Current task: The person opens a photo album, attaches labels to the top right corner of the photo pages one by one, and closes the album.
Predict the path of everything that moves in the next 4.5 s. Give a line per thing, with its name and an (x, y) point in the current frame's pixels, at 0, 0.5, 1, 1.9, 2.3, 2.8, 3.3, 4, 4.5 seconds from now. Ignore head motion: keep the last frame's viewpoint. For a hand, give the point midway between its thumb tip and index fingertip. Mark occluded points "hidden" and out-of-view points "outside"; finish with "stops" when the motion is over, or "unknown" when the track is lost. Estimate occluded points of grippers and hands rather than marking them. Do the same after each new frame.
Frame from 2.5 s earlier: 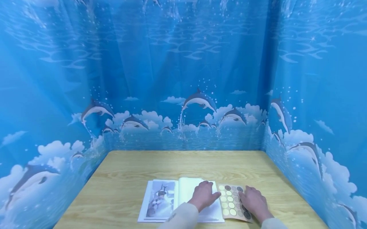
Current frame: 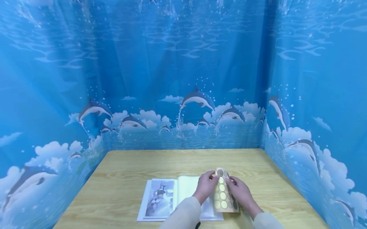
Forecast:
sheet of round gold stickers: (225, 193) (224, 194) (222, 196) stops
left hand: (217, 174) (218, 178) (216, 180) (216, 181) (217, 182) (217, 183) (218, 185) (218, 185) (216, 179)
right hand: (229, 177) (229, 178) (219, 177) stops

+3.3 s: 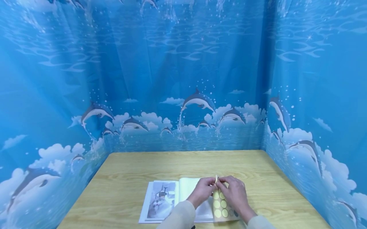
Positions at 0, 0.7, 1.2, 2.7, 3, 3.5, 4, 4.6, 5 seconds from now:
left hand: (219, 186) (220, 187) (218, 180) (218, 186) (218, 186) (215, 184) (215, 183) (212, 178) (213, 177)

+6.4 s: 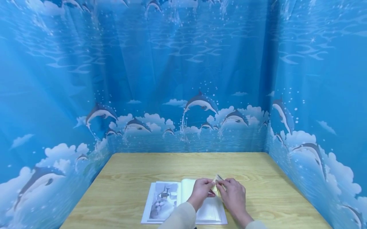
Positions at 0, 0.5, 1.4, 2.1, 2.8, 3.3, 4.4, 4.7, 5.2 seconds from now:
sheet of round gold stickers: (224, 197) (224, 198) (229, 202) (242, 205) stops
round gold sticker: (216, 183) (216, 183) (224, 182) (229, 182) (219, 184) (211, 184) (195, 183) (187, 181) (181, 179)
left hand: (215, 184) (216, 184) (216, 187) (221, 197) (202, 190) (181, 192) (165, 203) stops
right hand: (217, 184) (215, 184) (225, 184) (231, 183) (220, 184) (212, 184) (196, 182) (188, 181) (181, 179)

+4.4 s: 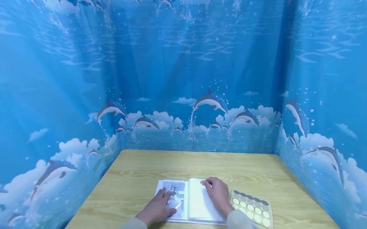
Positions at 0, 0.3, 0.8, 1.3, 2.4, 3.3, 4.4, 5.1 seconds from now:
round gold sticker: (203, 183) (195, 180) (188, 178) (185, 180) (183, 185) hidden hidden hidden
right hand: (203, 182) (195, 180) (188, 178) (185, 179) (180, 189) (178, 193) (177, 191) (177, 195)

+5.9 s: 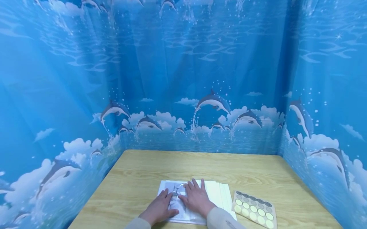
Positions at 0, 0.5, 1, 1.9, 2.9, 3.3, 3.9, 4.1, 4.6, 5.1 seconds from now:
sheet of round gold stickers: (254, 210) (254, 210) (254, 210) (254, 210) (254, 210) (259, 210) (270, 212) stops
left hand: (174, 203) (175, 203) (175, 203) (174, 203) (174, 200) (169, 198) (160, 197) stops
right hand: (181, 191) (179, 190) (177, 192) (182, 197) (205, 192) (217, 194) (225, 196) (224, 198) stops

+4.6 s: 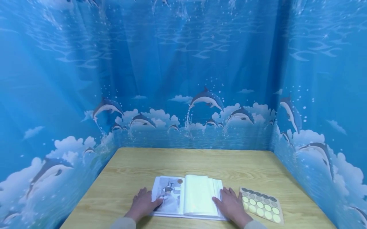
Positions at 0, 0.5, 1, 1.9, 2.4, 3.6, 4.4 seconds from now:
white photo album: (186, 197) (186, 197) (186, 197) (186, 197) (186, 196) (192, 196) (198, 194)
left hand: (156, 198) (156, 197) (156, 196) (154, 194) (155, 188) (184, 182) (207, 190)

